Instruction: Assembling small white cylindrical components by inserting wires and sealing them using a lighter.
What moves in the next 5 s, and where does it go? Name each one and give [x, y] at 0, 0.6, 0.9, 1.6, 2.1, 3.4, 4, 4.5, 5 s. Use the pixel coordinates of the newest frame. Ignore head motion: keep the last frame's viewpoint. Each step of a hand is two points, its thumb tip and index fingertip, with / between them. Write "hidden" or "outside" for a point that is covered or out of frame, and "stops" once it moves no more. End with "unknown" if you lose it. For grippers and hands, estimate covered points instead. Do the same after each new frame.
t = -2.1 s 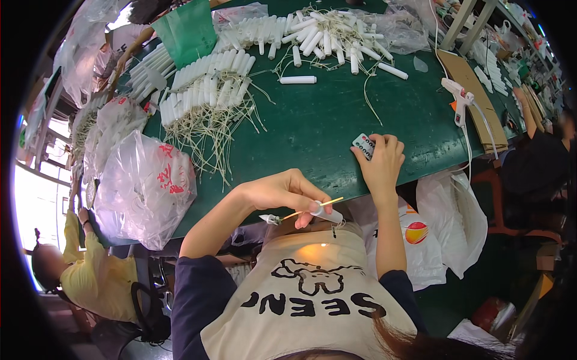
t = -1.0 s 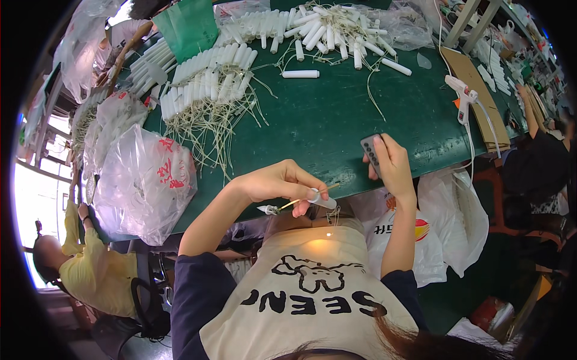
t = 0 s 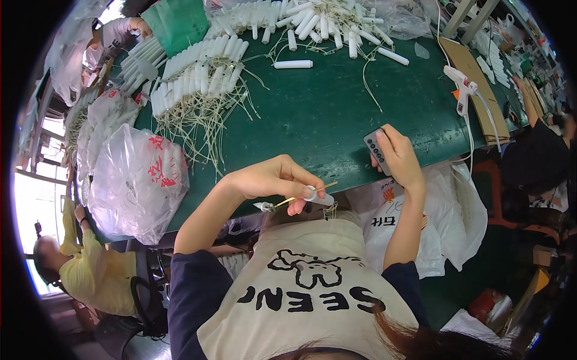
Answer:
small grey remote control: [379, 150] [379, 121] [380, 130] stops
white wired candle tube: [319, 196] [319, 195] [322, 186] [375, 162] [345, 169] [225, 91] [163, 55] [169, 67] hidden
thin brass rod with white tip: [293, 198] [291, 196] [293, 186] [305, 148] [310, 130] stops
left hand: [310, 197]/[321, 199] [308, 193]/[319, 195] [310, 183]/[321, 187] [328, 122]/[327, 112] [348, 137]/[349, 171] [227, 79]/[226, 91] [174, 53]/[162, 62] [173, 60]/[163, 70] [262, 33]/[254, 34]
right hand: [378, 133]/[375, 145] [375, 114]/[386, 117] [368, 129]/[379, 117] [371, 170]/[374, 157] [360, 174]/[344, 157] [342, 162]/[357, 140] [355, 159]/[358, 153] [348, 159]/[350, 155] [338, 157]/[339, 150]

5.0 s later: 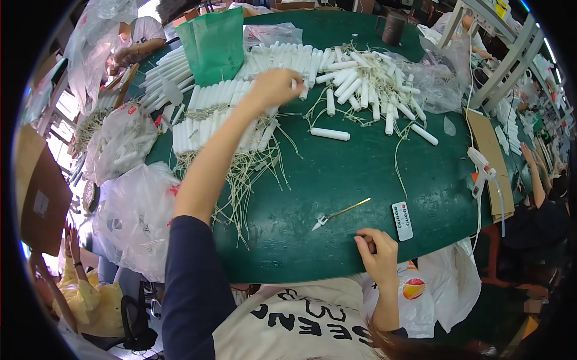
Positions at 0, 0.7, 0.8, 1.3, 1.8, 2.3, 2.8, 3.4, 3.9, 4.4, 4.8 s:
white wired candle tube: [330, 134] [341, 100] [345, 110] [361, 111] [347, 141] [353, 166] [362, 176] [357, 177] [364, 180] [362, 182] [354, 177]
small yellow battery: hidden hidden hidden [332, 104] [322, 128] [327, 159] [337, 169] hidden hidden hidden hidden
left hand: [302, 90]/[292, 86] [339, 114]/[338, 104] [344, 123]/[341, 114] [367, 121]/[363, 109] [356, 140]/[347, 141] [359, 176]/[355, 169] [370, 184]/[358, 176] [359, 195]/[348, 181] [368, 196]/[364, 175] [364, 190]/[366, 178] [361, 188]/[366, 173]
right hand: [359, 239]/[362, 233] [356, 244]/[360, 242] [356, 245]/[360, 242] [356, 244]/[359, 242] [362, 221]/[367, 210] [353, 196]/[359, 184] [352, 196]/[357, 189] [367, 192]/[371, 188] [375, 190]/[380, 186] [380, 190]/[385, 187] [381, 191]/[385, 188]

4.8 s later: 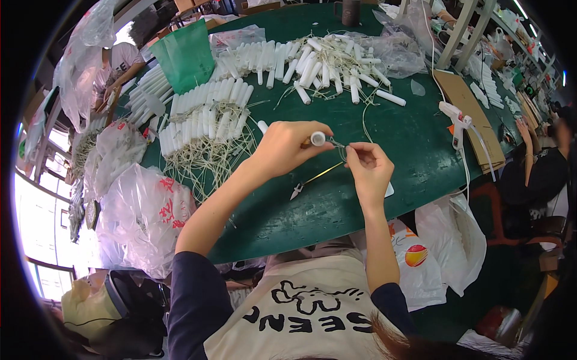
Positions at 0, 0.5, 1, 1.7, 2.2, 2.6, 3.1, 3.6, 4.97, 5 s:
thin brass rod with white tip: [316, 178] [316, 178] [316, 178] [316, 178] [316, 178] [316, 178] [316, 178] hidden [324, 169] [326, 168]
white wired candle tube: [317, 139] [317, 135] [211, 118] [318, 267] [316, 244] [316, 241] [322, 241] [323, 230] [355, 246] [361, 250]
left hand: [326, 147]/[328, 133] [318, 141]/[323, 130] [211, 139]/[219, 116] [319, 292]/[326, 271] [282, 203]/[291, 183] [308, 218]/[313, 203] [325, 229]/[316, 198] [307, 203]/[324, 186] [323, 174]/[316, 167] [322, 173]/[315, 168]
right hand: [348, 150]/[352, 146] [359, 150]/[363, 146] [375, 160]/[382, 150] [323, 283]/[323, 259] [318, 260]/[314, 252] [317, 255]/[315, 243] [319, 249]/[320, 234] [326, 244]/[328, 229] [348, 256]/[348, 246] [350, 257]/[350, 247]

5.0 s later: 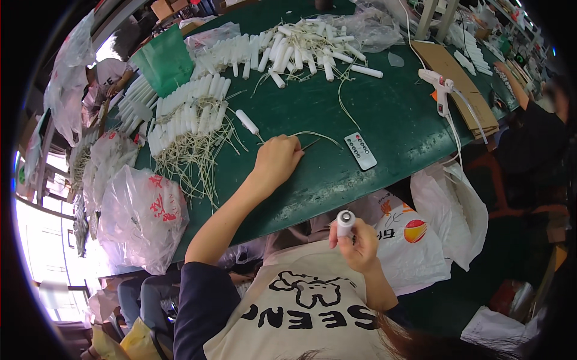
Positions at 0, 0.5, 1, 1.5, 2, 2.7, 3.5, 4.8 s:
small grey remote control: [360, 151] [360, 151] [360, 151] [360, 151] [360, 151] [359, 147] [374, 182] [381, 146]
thin brass rod with white tip: [307, 147] [306, 212] [315, 214] [317, 197] [309, 221] [298, 252] [299, 246] [299, 244]
white wired candle tube: [345, 224] [336, 212] [329, 213] [332, 207] [326, 219] [307, 250] [308, 242] [309, 242]
left hand: [303, 152]/[295, 147] [330, 197]/[331, 193] [326, 212]/[337, 213] [325, 196]/[332, 190] [321, 217]/[335, 219] [303, 252]/[315, 255] [306, 244]/[318, 246] [308, 243]/[317, 247]
right hand: [335, 233]/[333, 223] [334, 223]/[335, 211] [330, 226]/[333, 213] [334, 221]/[334, 208] [329, 228]/[330, 214] [353, 148]/[371, 141] [377, 168]/[369, 176] [377, 139]/[381, 151]

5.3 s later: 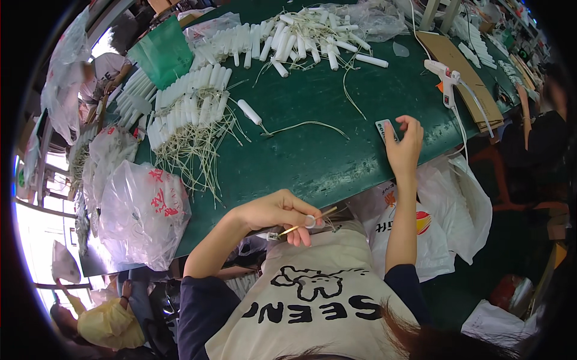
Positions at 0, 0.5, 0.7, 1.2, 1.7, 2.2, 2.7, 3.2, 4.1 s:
thin brass rod with white tip: [298, 227] [297, 192] [295, 181] [290, 157] stops
white wired candle tube: [312, 221] [336, 199] [353, 193] [338, 196] [335, 191] [333, 184] [204, 120] [151, 91] [153, 105]
small yellow battery: hidden hidden hidden hidden [309, 185] [292, 179] hidden hidden hidden
left hand: [311, 221]/[319, 226] [305, 187]/[313, 184] [299, 163]/[299, 159] [327, 161]/[340, 186] [316, 160]/[320, 187] [308, 179]/[315, 178] [204, 118]/[205, 113] [160, 92]/[148, 100] [155, 95]/[146, 106]
right hand: [384, 126]/[395, 124] [332, 215]/[329, 199] [346, 203]/[347, 189] [345, 197]/[340, 186] [347, 193]/[335, 183] [332, 188]/[335, 166] [310, 183]/[313, 156] [328, 172]/[325, 165] [327, 175]/[325, 170]

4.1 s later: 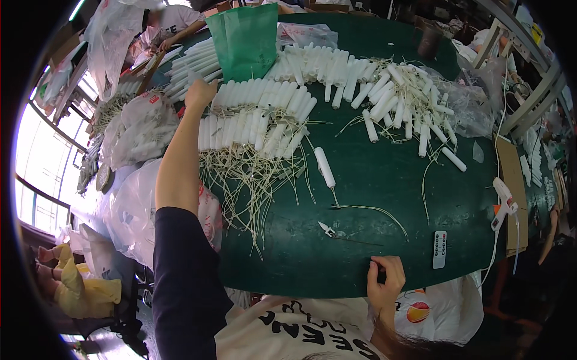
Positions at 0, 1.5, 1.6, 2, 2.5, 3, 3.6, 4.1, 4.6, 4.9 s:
white wired candle tube: [337, 97] [346, 103] [346, 104] [348, 134] [334, 182] [348, 238] [364, 285] [400, 312] [389, 258] [383, 257]
small yellow battery: hidden hidden hidden hidden hidden [310, 244] [357, 193] [380, 164] hidden hidden
left hand: [219, 81]/[205, 87] [345, 111]/[329, 107] [345, 114]/[327, 110] [342, 148]/[320, 147] [330, 200]/[307, 197] [331, 260]/[317, 256] [354, 260]/[344, 256] [402, 169]/[390, 170] [371, 162]/[363, 164] [360, 163]/[359, 165]
right hand: [374, 264]/[375, 261] [370, 264]/[371, 263] [370, 264]/[371, 263] [371, 263]/[371, 263] [369, 264]/[371, 263] [373, 262]/[375, 261] [360, 283]/[366, 276] [384, 313]/[398, 299] [397, 264]/[395, 254] [392, 257]/[387, 243]

